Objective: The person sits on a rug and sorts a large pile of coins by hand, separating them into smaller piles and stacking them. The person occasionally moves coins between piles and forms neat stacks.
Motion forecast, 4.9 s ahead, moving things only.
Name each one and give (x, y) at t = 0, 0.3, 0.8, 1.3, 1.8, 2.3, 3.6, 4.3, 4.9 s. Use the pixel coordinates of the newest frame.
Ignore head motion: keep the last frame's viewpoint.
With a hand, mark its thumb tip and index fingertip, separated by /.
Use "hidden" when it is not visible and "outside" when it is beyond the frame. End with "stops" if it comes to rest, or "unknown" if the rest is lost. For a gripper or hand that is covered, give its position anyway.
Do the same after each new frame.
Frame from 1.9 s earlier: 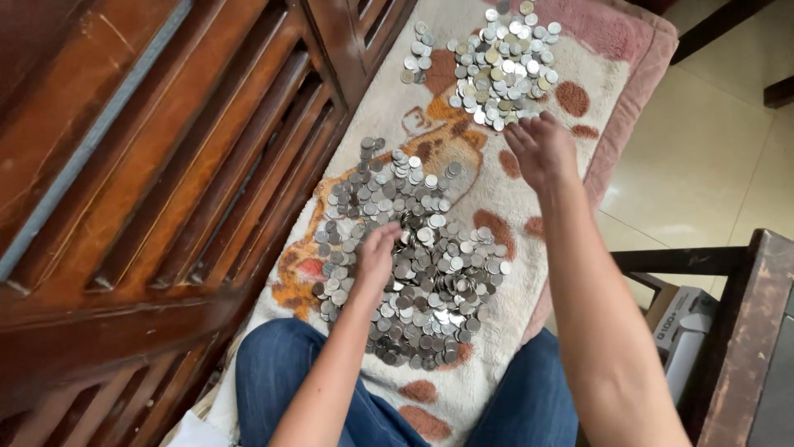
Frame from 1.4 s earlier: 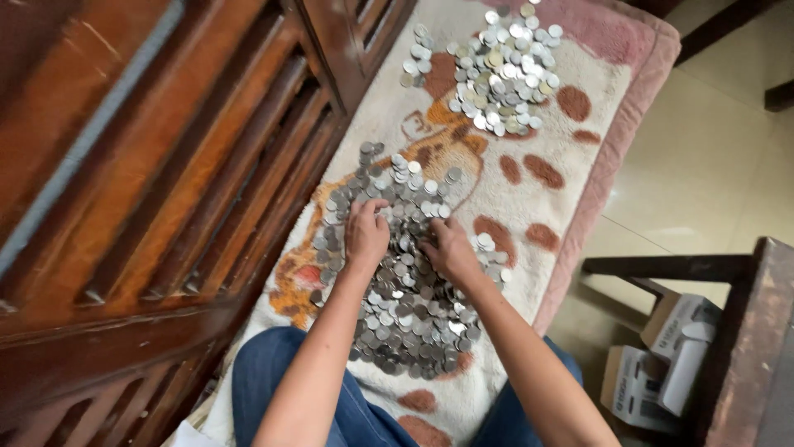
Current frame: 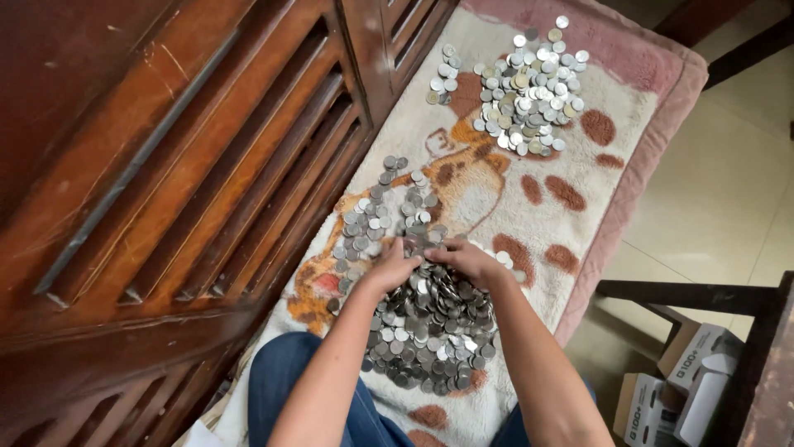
left hand: (426, 258)/(402, 239) (408, 242)/(406, 236) (390, 253)/(402, 244) (385, 255)/(393, 254) (382, 253)/(395, 251) (386, 262)/(398, 258) (403, 279)/(415, 263) (409, 326)/(416, 317) (342, 330)/(352, 319)
right hand: (425, 253)/(430, 249) (411, 294)/(411, 267) (415, 341)/(401, 313) (479, 312)/(473, 298) (430, 301)/(436, 293) (494, 147)/(493, 150) (484, 308)/(476, 307) (422, 351)/(439, 341) (416, 341)/(428, 328)

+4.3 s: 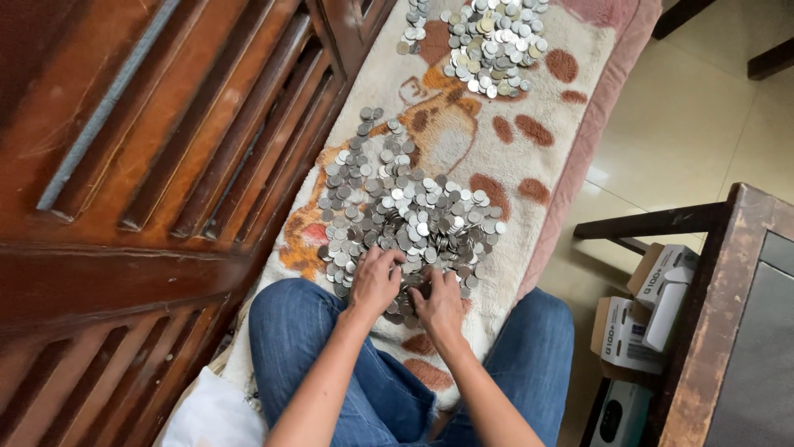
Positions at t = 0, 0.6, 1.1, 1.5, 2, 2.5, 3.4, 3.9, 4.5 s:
left hand: (396, 270)/(403, 261) (332, 275)/(342, 264) (324, 273)/(331, 264) (324, 272)/(331, 265) (326, 271)/(332, 267) (331, 272)/(335, 264) (427, 211)/(427, 208) (347, 253)/(354, 249) (370, 252)/(374, 243)
right hand: (411, 292)/(426, 282) (405, 284)/(415, 270) (423, 257)/(435, 270) (448, 126)/(437, 140) (485, 133)/(482, 132) (425, 232)/(418, 218) (454, 198)/(429, 204) (377, 284)/(379, 269) (459, 251)/(458, 258)

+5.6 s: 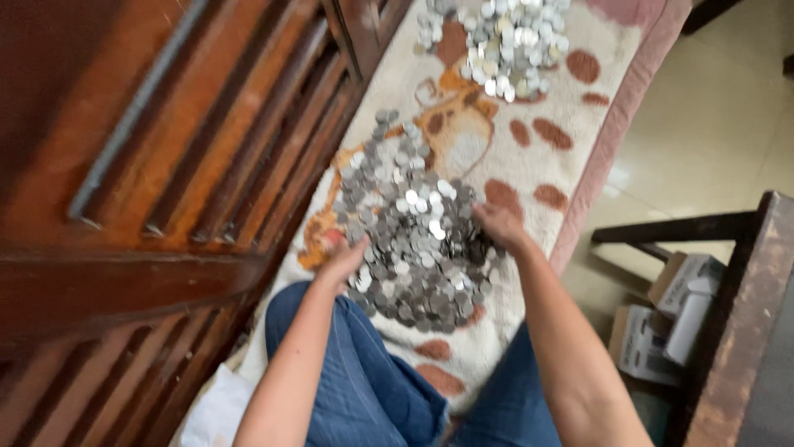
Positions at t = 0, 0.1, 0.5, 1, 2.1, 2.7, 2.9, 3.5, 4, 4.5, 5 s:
handful of silver coins: hidden hidden hidden hidden hidden (397, 227) (401, 229) (405, 233) (409, 232) (417, 241) (419, 244)
left hand: (373, 234)/(348, 240) (381, 232)/(359, 241) (406, 241)/(370, 239) (410, 257)/(386, 235) (398, 198)/(389, 200) (393, 203)/(406, 199) (394, 207)/(420, 193) (390, 213)/(426, 192) (379, 210)/(422, 184) (385, 207)/(429, 185) (389, 208)/(436, 184)
right hand: (463, 201)/(473, 207) (451, 211)/(463, 214) (455, 230)/(459, 230) (435, 246)/(438, 227) (498, 259)/(490, 248) (433, 249)/(430, 234) (451, 248)/(457, 230) (453, 259)/(463, 230) (453, 251)/(443, 227) (440, 276)/(417, 262) (464, 271)/(441, 249)

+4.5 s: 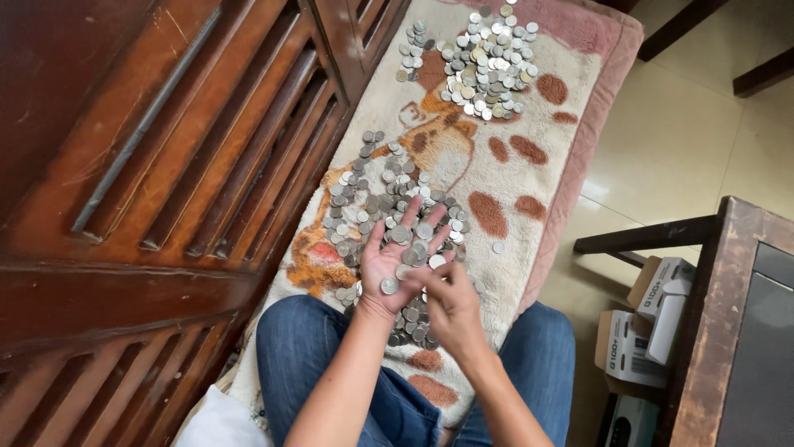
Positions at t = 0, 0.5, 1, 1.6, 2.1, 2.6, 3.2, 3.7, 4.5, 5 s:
left hand: (377, 221)/(418, 198) (381, 221)/(424, 198) (398, 223)/(409, 206) (381, 213)/(420, 209) (372, 216)/(426, 211) (397, 227)/(420, 224) (378, 244)/(385, 236) (366, 254)/(370, 236) (394, 233)/(414, 229) (396, 240)/(407, 229)
right hand: (431, 285)/(409, 271) (455, 279)/(432, 258) (493, 276)/(479, 262) (425, 250)/(423, 233) (421, 261)/(410, 252) (487, 219)/(482, 221) (498, 190)/(495, 178) (433, 196)/(437, 177) (410, 267)/(397, 247) (440, 267)/(431, 254)

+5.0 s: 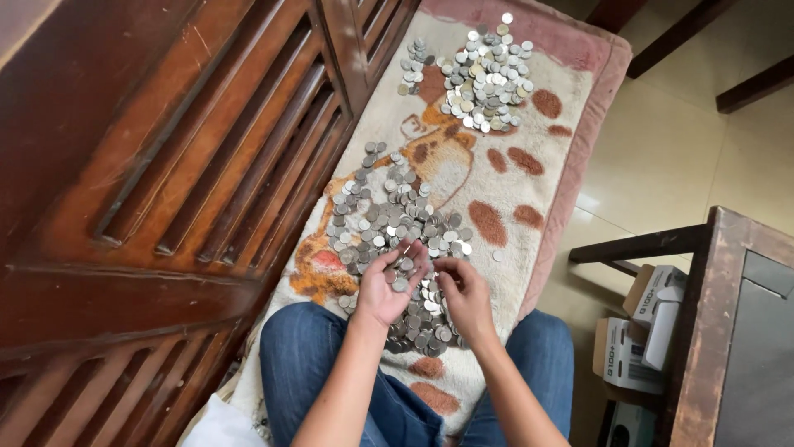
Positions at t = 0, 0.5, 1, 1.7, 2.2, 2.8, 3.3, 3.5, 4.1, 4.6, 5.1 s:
stack of silver coins: (401, 272) (410, 276) (416, 276) (424, 283) (378, 283) (400, 282) (421, 297) (420, 298) (410, 273) (426, 275) (426, 292)
left hand: (397, 250)/(408, 238) (414, 253)/(418, 243) (411, 261)/(427, 255) (419, 269)/(435, 254) (368, 268)/(386, 264) (382, 263)/(408, 252) (391, 258)/(438, 272) (397, 261)/(439, 272) (412, 258)/(429, 251) (427, 272)/(441, 252) (409, 259)/(447, 263)
right hand: (441, 276)/(433, 263) (434, 275)/(428, 264) (423, 281)/(420, 272) (436, 278)/(434, 270) (419, 254)/(421, 243) (421, 272)/(419, 259) (430, 304)/(421, 283) (437, 308)/(433, 281) (505, 155)/(495, 154) (479, 255)/(471, 240) (456, 289)/(447, 264)

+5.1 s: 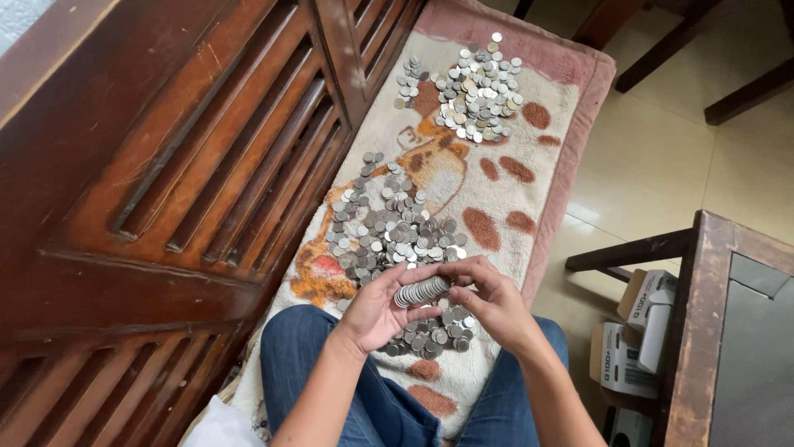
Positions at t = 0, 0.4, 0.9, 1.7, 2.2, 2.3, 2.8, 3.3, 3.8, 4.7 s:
stack of silver coins: (421, 292) (421, 293) (423, 293) (427, 295) (432, 295) (432, 294) (435, 293) (436, 292) (422, 286) (388, 298)
left hand: (404, 261)/(441, 265) (404, 257)/(445, 269) (405, 257)/(446, 269) (410, 260)/(450, 271) (414, 262)/(453, 272) (414, 262)/(454, 270) (418, 261)/(458, 268) (419, 263)/(455, 270) (408, 260)/(434, 266) (391, 284)/(399, 280)
right hand: (450, 289)/(441, 266) (444, 290)/(444, 271) (440, 292)/(443, 272) (437, 299)/(447, 275) (434, 301)/(450, 275) (434, 301)/(450, 276) (429, 304)/(452, 272) (427, 304)/(454, 274) (412, 301)/(432, 266) (457, 264)/(454, 256)

